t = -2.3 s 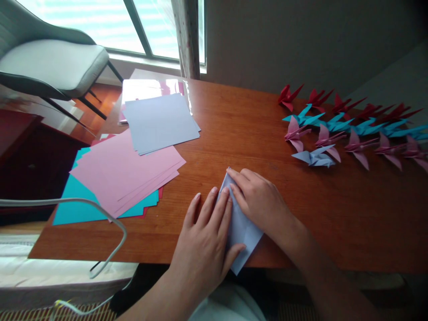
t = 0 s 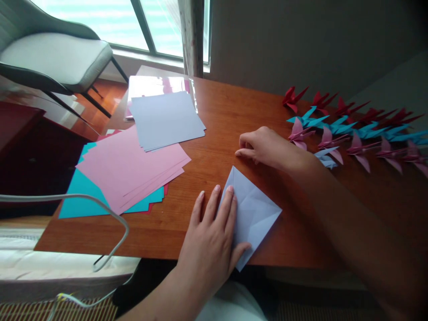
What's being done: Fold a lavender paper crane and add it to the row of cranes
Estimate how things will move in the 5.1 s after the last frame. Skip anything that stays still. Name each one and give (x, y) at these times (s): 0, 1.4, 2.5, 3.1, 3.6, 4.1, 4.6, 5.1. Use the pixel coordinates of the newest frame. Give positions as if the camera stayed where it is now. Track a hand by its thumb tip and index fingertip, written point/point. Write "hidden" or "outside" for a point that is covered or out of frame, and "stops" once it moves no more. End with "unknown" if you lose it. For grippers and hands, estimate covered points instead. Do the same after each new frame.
creased lavender paper square: (243, 212) (243, 214) (231, 223) (234, 209) (235, 209) (233, 210) (231, 213) (230, 214)
left hand: (253, 241)/(237, 198) (253, 244)/(237, 198) (213, 186)/(210, 166) (211, 193)/(219, 177) (221, 196)/(219, 173) (223, 195)/(221, 169) stops
right hand: (237, 153)/(243, 156) (233, 166)/(235, 154) (252, 185)/(251, 181) (252, 187)/(254, 178) (257, 195)/(258, 190) (256, 204)/(254, 194) (256, 214)/(238, 200) (249, 220)/(233, 208)

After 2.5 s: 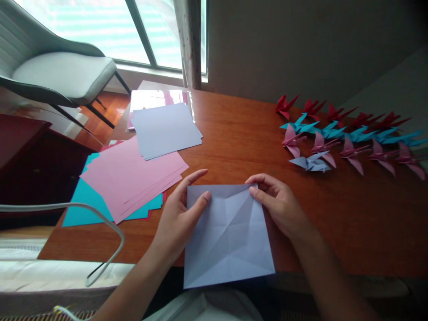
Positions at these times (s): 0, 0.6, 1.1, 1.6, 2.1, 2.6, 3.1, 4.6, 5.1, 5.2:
creased lavender paper square: (227, 227) (231, 214) (232, 214) (230, 216) (228, 218) stops
left hand: (209, 192)/(207, 173) (208, 199)/(215, 183) (218, 201)/(217, 179) (220, 201)/(218, 175) (220, 201)/(219, 175) (220, 200)/(219, 174) (219, 200)/(218, 174) (219, 222)/(231, 201) stops
right hand: (247, 190)/(247, 187) (248, 192)/(250, 183) (254, 200)/(254, 195) (252, 208)/(250, 199) (252, 218)/(235, 205) (246, 225)/(231, 214) (246, 224)/(230, 214) (251, 205)/(239, 193) (223, 179)/(223, 177) (223, 179)/(224, 177)

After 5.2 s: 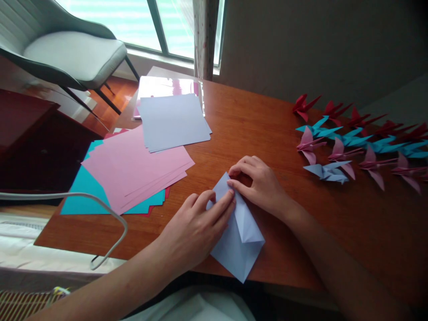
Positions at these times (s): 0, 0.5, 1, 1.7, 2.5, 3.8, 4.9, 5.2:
right hand: (230, 179)/(231, 177) (230, 180)/(231, 179) (230, 180)/(231, 178) (230, 181)/(231, 179) (230, 178)/(230, 178) (240, 199)/(247, 195) (239, 192)/(249, 189) (239, 191)/(248, 189)

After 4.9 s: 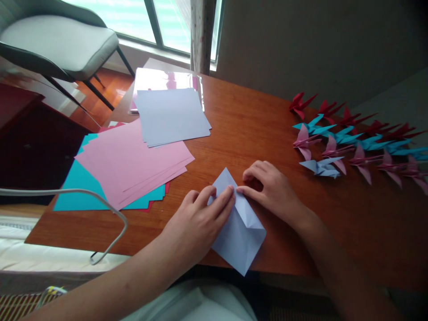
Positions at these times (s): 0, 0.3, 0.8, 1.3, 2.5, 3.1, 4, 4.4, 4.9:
creased lavender paper square: (234, 218) (234, 218) (235, 219) (234, 218) (233, 215) (229, 211) (225, 213) (228, 217) (230, 220)
left hand: (222, 216)/(235, 198) (221, 218)/(234, 199) (220, 218)/(232, 200) (222, 218)/(235, 199) (218, 208)/(215, 179) (214, 200)/(213, 175) (205, 200)/(205, 180) (216, 211)/(221, 191) (227, 221)/(225, 189)
right hand: (238, 187)/(247, 184) (238, 186)/(247, 184) (223, 160)/(234, 159) (241, 194)/(250, 184) (250, 199)/(249, 186) (247, 197)/(236, 191) (240, 206)/(227, 188) (239, 206)/(227, 189) (234, 196)/(226, 174)

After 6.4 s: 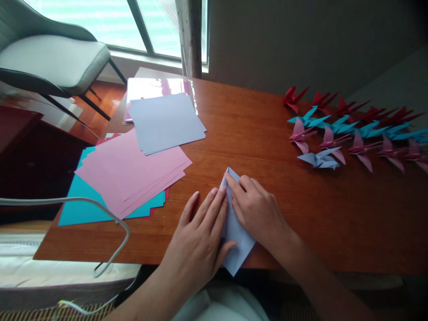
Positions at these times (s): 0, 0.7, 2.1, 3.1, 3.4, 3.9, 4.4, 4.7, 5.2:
creased lavender paper square: (233, 225) (234, 224) (234, 223) (237, 220) (237, 218) stops
right hand: (233, 193)/(226, 174) (233, 194)/(225, 174) (232, 191)/(225, 172) (234, 183)/(234, 160) (231, 183)/(229, 159) (229, 183)/(227, 161) (219, 193)/(223, 153) (221, 185)/(224, 152) (227, 165)/(226, 147)

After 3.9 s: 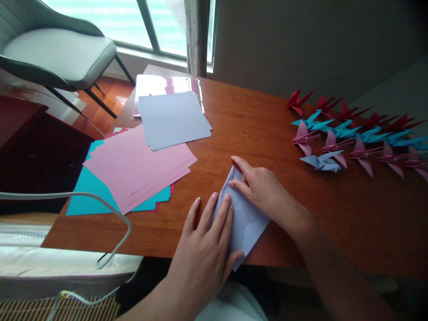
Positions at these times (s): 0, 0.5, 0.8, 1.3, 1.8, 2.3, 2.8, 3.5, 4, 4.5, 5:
creased lavender paper square: (241, 215) (241, 216) (241, 215) (242, 213) (242, 216) (241, 215) (237, 211) (233, 229) (238, 216) (247, 210) (246, 211)
left hand: (244, 250)/(236, 208) (245, 250)/(235, 208) (244, 248)/(235, 207) (244, 248)/(235, 208) (244, 244)/(235, 207) (242, 244)/(236, 208) (217, 220)/(228, 200) (223, 192)/(216, 204) (226, 182)/(223, 194) (220, 180)/(224, 174) (219, 184)/(229, 180)
right hand: (232, 181)/(231, 159) (222, 191)/(227, 152) (224, 182)/(228, 151) (231, 164)/(231, 146) (222, 188)/(221, 153) (230, 170)/(227, 150) (242, 169)/(239, 157) (264, 209)/(260, 194) (274, 206)/(270, 189) (276, 198)/(276, 186) (273, 198)/(273, 186)

